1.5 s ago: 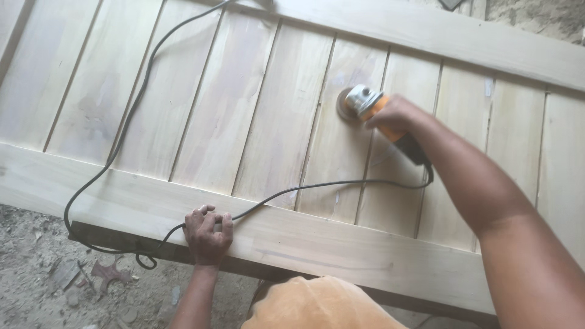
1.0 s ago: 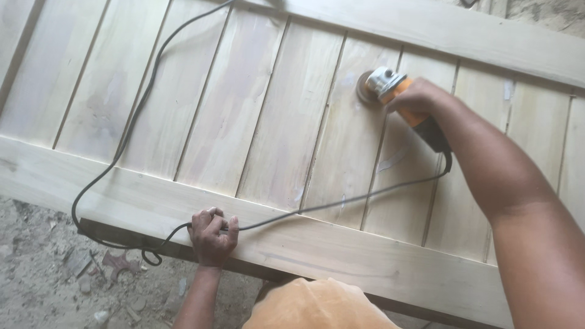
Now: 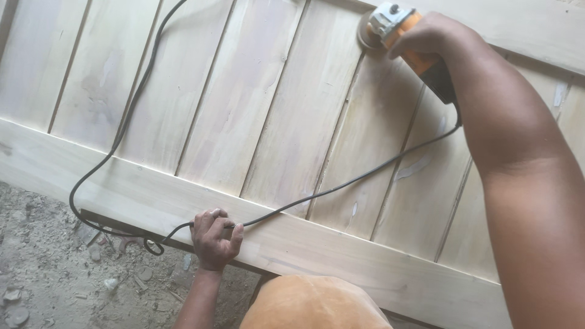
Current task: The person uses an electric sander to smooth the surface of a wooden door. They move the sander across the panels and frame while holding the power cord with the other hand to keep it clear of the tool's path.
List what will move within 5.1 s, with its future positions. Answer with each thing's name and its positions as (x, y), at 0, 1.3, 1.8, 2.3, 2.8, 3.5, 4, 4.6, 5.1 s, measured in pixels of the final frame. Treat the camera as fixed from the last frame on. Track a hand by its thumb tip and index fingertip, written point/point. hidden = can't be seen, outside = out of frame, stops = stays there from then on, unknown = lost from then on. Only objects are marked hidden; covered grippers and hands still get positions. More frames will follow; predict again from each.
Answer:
orange electric disc sander: (409, 48) (454, 76) (430, 59) (435, 88) (393, 143) (435, 68) (385, 125) (422, 73) (406, 99)
black power cord: (188, 224) (188, 225) (187, 226) (186, 227) (185, 233) (186, 226) (183, 235) stops
left hand: (242, 224)/(232, 225) (239, 223)/(229, 230) (234, 223)/(226, 233) (225, 230)/(221, 240) (225, 232)/(220, 241) (226, 223)/(224, 230) (220, 232)/(220, 241) (225, 229)/(221, 239) (225, 229)/(222, 238)
right hand: (394, 58)/(413, 45) (431, 74)/(446, 67) (409, 63)/(427, 52) (415, 94)/(433, 84) (383, 158)/(395, 143) (414, 72)/(434, 59) (372, 140)/(386, 127) (403, 78)/(418, 67) (389, 109)/(406, 97)

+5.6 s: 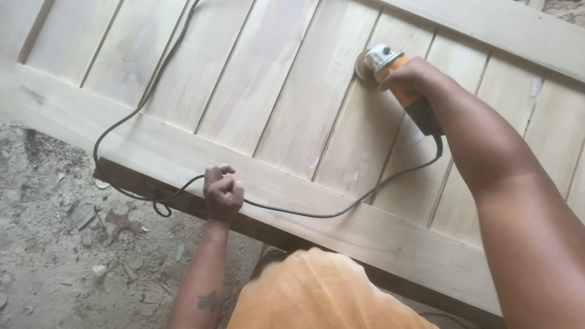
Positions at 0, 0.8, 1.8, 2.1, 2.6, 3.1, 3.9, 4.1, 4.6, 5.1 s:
orange electric disc sander: (399, 82) (406, 147) (365, 177) (327, 183) (328, 160) (315, 182) (350, 96) (331, 129) (320, 189) (303, 170)
black power cord: (202, 176) (192, 224) (141, 244) (103, 194) (80, 194) (124, 173) (124, 134) (106, 141) (112, 139) (113, 140)
left hand: (237, 183)/(230, 192) (231, 227)/(229, 241) (182, 267)/(181, 282) (136, 218)/(130, 231) (73, 167)/(65, 180) (126, 147)/(115, 159) (165, 144)/(157, 155) (139, 137)/(140, 153) (148, 143)/(147, 155) (148, 143)/(148, 155)
right hand: (382, 87)/(397, 79) (394, 156)/(403, 146) (354, 192)/(369, 181) (317, 198)/(334, 190) (313, 163)/(333, 159) (297, 188)/(317, 182) (330, 98)/(351, 96) (313, 135)/(333, 132) (302, 195)/(322, 188) (287, 175)/(306, 170)

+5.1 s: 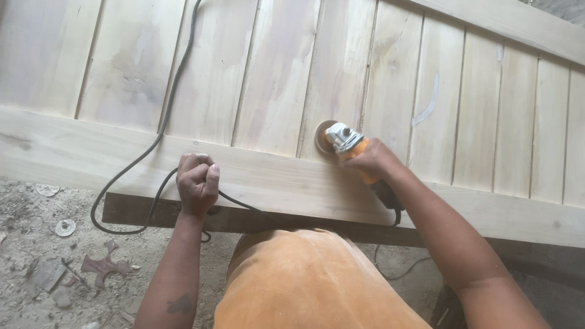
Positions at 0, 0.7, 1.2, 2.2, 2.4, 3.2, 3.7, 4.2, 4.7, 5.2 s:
orange electric disc sander: (357, 158) (346, 162) (319, 127) (341, 18) (350, 9) (360, 58) (359, 118) (359, 61) (360, 19) (361, 57)
black power cord: (175, 171) (174, 170) (173, 169) (175, 158) (175, 156) (175, 160) (175, 162) (177, 157) (178, 154) (170, 152)
left hand: (215, 166)/(213, 178) (213, 164)/(211, 178) (212, 164)/(210, 177) (217, 153)/(210, 169) (218, 151)/(211, 165) (219, 155)/(211, 170) (220, 157)/(211, 173) (221, 153)/(213, 169) (222, 152)/(215, 165) (210, 151)/(208, 165)
right hand: (346, 166)/(356, 157) (334, 173)/(346, 165) (311, 142)/(324, 133) (327, 21)/(340, 13) (334, 10)/(346, 2) (347, 64)/(359, 58) (349, 127)/(359, 120) (349, 70)/(358, 63) (348, 25)/(360, 19) unknown

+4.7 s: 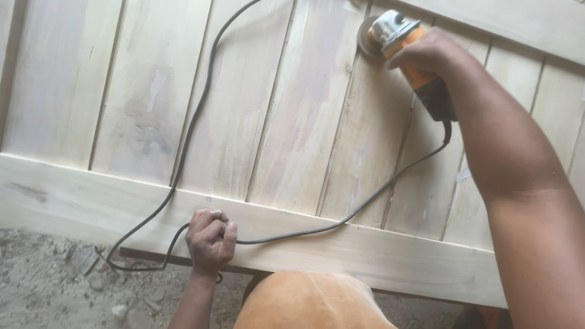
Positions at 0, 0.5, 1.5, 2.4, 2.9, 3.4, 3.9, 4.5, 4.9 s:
orange electric disc sander: (409, 58) (404, 107) (393, 207) (395, 197) (395, 201) (383, 238) (374, 241) (409, 230) (426, 168)
black power cord: (186, 226) (178, 224) (195, 267) (177, 235) (178, 236) (177, 236) (176, 238) (200, 243) (201, 238)
left hand: (233, 222)/(226, 235) (220, 224)/(218, 236) (191, 234)/(181, 254) (183, 227)/(179, 225) (182, 227)/(180, 224) (182, 229)/(180, 225) (179, 230)/(178, 227) (183, 225)/(180, 223) (185, 220)/(182, 221)

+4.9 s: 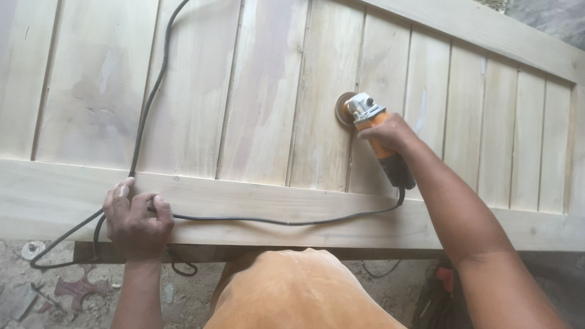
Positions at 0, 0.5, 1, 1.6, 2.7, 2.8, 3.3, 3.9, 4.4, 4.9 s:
orange electric disc sander: (374, 131) (369, 66) (357, 87) (340, 116) (351, 100) (352, 86) (342, 25) (386, 59) (357, 147) (371, 161)
black power cord: (174, 217) (174, 215) (170, 216) (169, 216) (168, 210) (168, 210) (168, 210) (169, 221) (153, 242) (158, 249)
left hand: (154, 199)/(151, 201) (154, 198)/(150, 196) (147, 199)/(141, 187) (148, 199)/(140, 187) (149, 196)/(147, 188) (148, 196)/(147, 189) (149, 196)/(148, 188) (150, 209)/(157, 204) (137, 228)/(145, 211) (144, 234)/(153, 220)
right hand: (362, 137)/(374, 131) (352, 67)/(367, 60) (341, 92)/(353, 83) (327, 125)/(330, 115) (339, 103)/(343, 88) (339, 95)/(346, 84) (325, 28)/(333, 19) (368, 58)/(379, 53) (345, 153)/(352, 145) (356, 168)/(368, 161)

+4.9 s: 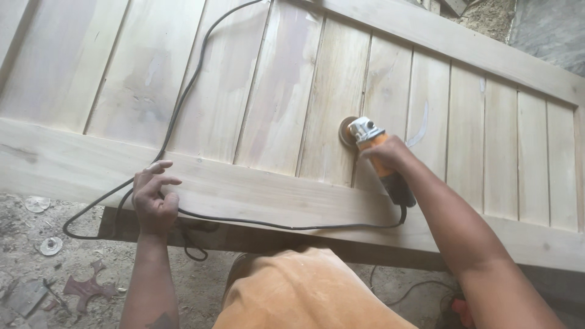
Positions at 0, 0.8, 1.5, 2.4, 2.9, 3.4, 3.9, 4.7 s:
orange electric disc sander: (377, 154) (378, 190) (295, 139) (272, 173) (261, 169) (270, 177) (282, 123) (307, 35)
black power cord: (179, 210) (133, 191) (107, 131) outside (50, 96) (47, 109) (49, 111) (49, 127)
left hand: (168, 194)/(178, 183) (169, 185)/(176, 181) (105, 137)/(98, 137) outside (56, 100)/(48, 69) (99, 139)/(101, 136) (108, 142)/(107, 136) (115, 141)/(107, 133)
right hand: (362, 159)/(374, 156) (363, 197)/(374, 190) (289, 154)/(302, 145) (255, 174)/(277, 174) (243, 171)/(264, 170) (251, 181)/(273, 175) (268, 131)/(284, 125) (291, 33)/(303, 23)

